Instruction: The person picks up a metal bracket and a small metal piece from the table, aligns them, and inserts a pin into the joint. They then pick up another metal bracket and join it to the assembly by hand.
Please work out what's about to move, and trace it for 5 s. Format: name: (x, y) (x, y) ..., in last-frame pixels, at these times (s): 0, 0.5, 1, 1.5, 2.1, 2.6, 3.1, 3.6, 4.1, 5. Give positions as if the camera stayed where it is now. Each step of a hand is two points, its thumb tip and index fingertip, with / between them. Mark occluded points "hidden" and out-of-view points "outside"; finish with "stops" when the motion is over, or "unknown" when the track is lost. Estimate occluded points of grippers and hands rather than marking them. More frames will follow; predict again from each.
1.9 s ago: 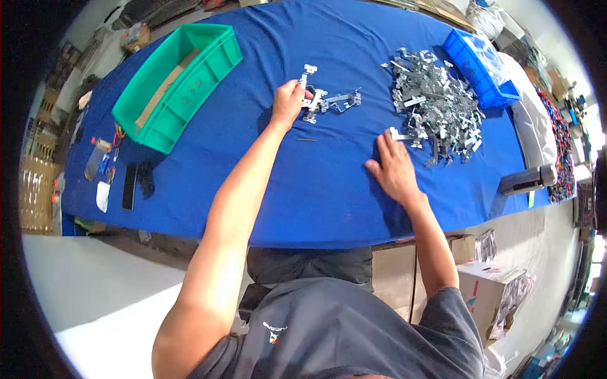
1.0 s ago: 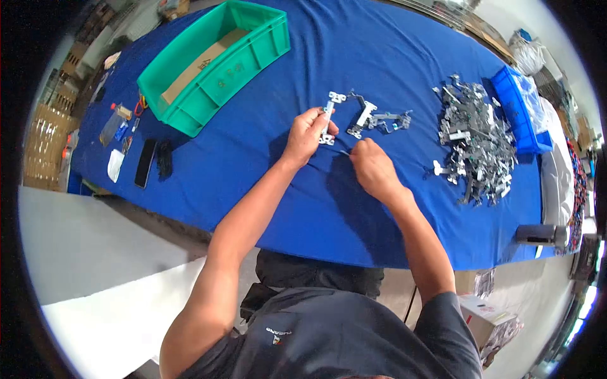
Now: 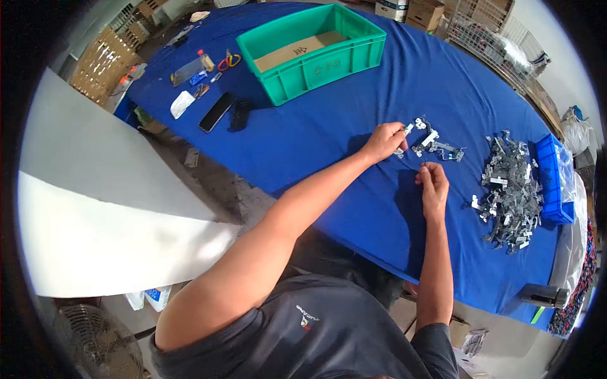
silver metal hinge bracket: (406, 135) (404, 136) (406, 134) (401, 139) (434, 136) (398, 151) (399, 157) (401, 155) stops
thin metal pin: (424, 165) (426, 164) (424, 165) (417, 161) (412, 160) (409, 158) (411, 161) stops
left hand: (406, 132)/(405, 140) (405, 133)/(404, 141) (406, 132)/(406, 140) (402, 139)/(408, 128) (440, 127)/(444, 124) (407, 143)/(410, 142) (402, 150)/(408, 145) (406, 160)/(412, 148) stops
right hand: (423, 167)/(421, 167) (423, 168)/(420, 168) (424, 165)/(420, 167) (422, 159)/(420, 160) (427, 160)/(425, 160) (418, 162)/(414, 162) (415, 163)/(412, 164) (416, 166)/(414, 163) (422, 159)/(416, 155) (416, 163)/(411, 161)

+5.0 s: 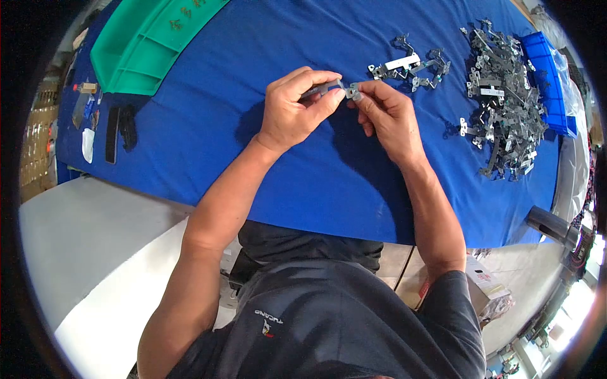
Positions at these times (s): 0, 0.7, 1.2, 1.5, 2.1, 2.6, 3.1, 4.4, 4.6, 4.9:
silver metal hinge bracket: (330, 87) (329, 85) (329, 88) (334, 93) (331, 86) (340, 98) (331, 87) (340, 99) (333, 88) (330, 85)
left hand: (340, 93)/(339, 78) (338, 91)/(337, 76) (339, 95)/(339, 81) (343, 101)/(343, 85) (340, 94)/(339, 78) (347, 105)/(348, 89) (342, 95)/(340, 78) (348, 106)/(350, 91) (341, 96)/(341, 81) (341, 93)/(339, 77)
right hand: (356, 94)/(349, 92) (362, 88)/(356, 87) (357, 96)/(350, 93) (362, 91)/(352, 86) (360, 93)/(352, 93) (364, 89)/(354, 91) (358, 95)/(351, 94) (364, 88)/(356, 87) (370, 83)/(361, 84) (358, 97)/(350, 96)

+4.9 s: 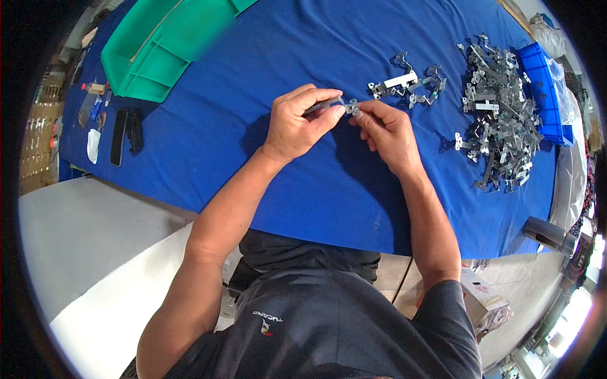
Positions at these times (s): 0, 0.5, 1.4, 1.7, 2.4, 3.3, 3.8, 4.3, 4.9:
silver metal hinge bracket: (332, 102) (339, 111) (341, 113) (337, 109) (341, 113) (339, 110) (333, 103) (338, 108) (333, 103)
left hand: (342, 110)/(340, 95) (347, 120)/(347, 104) (348, 121)/(348, 106) (344, 116)/(344, 101) (347, 120)/(349, 106) (345, 117)/(346, 103) (340, 110)/(340, 96) (344, 116)/(346, 102) (341, 110)/(342, 95)
right hand: (357, 113)/(350, 113) (363, 106)/(352, 105) (364, 105)/(355, 106) (368, 104)/(359, 105) (363, 108)/(353, 107) (365, 104)/(355, 102) (360, 110)/(353, 111) (365, 105)/(354, 105) (359, 112)/(352, 110)

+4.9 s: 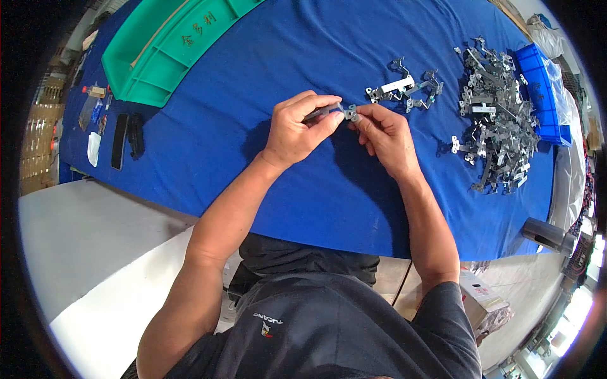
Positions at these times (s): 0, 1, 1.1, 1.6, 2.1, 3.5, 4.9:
silver metal hinge bracket: (331, 108) (330, 108) (330, 108) (338, 119) (331, 108) (334, 111) (343, 119)
left hand: (339, 115)/(339, 101) (338, 114)/(338, 101) (339, 115)/(339, 102) (345, 125)/(346, 112) (338, 113)/(338, 100) (340, 118)/(342, 101) (348, 128)/(350, 112)
right hand: (357, 117)/(350, 115) (356, 117)/(350, 119) (356, 117)/(349, 119) (361, 112)/(352, 110) (356, 118)/(350, 119) (358, 116)/(352, 116) (366, 109)/(357, 108)

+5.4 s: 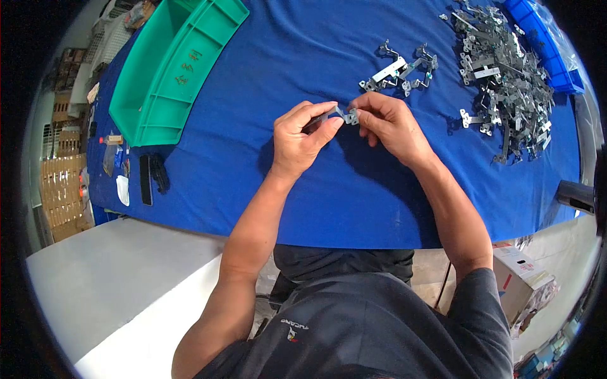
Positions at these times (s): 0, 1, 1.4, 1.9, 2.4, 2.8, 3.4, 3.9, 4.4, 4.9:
right hand: (356, 112)/(350, 114) (361, 99)/(355, 104) (356, 106)/(349, 108) (356, 108)/(351, 112) (356, 107)/(347, 107) (359, 103)/(355, 105) (355, 114)/(351, 110) (358, 113)/(353, 110) (356, 115)/(352, 112) (357, 108)/(348, 110)

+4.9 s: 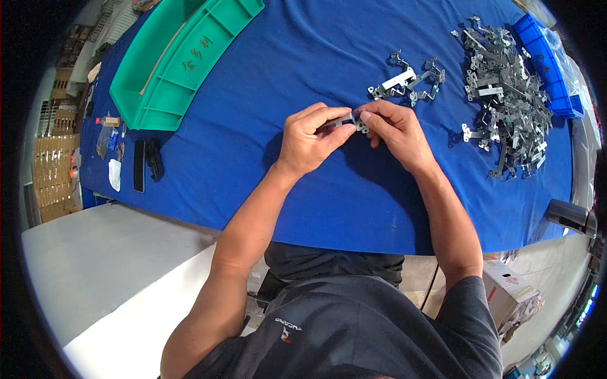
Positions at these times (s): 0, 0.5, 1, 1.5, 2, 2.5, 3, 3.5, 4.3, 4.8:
silver metal hinge bracket: (342, 119) (333, 109) (334, 111) (334, 111) (334, 113) (336, 112) (345, 124) (336, 112) (332, 109) (333, 107)
left hand: (351, 128)/(349, 112) (342, 118)/(339, 104) (341, 119)/(339, 106) (341, 119)/(338, 105) (342, 121)/(340, 107) (343, 121)/(342, 107) (351, 132)/(352, 118) (343, 119)/(342, 107) (339, 116)/(337, 102) (341, 115)/(338, 97)
right hand: (365, 113)/(356, 114) (366, 113)/(361, 112) (363, 119)/(359, 114) (363, 118)/(359, 115) (363, 118)/(359, 115) (363, 119)/(359, 115) (375, 105)/(366, 107) (364, 118)/(360, 115) stops

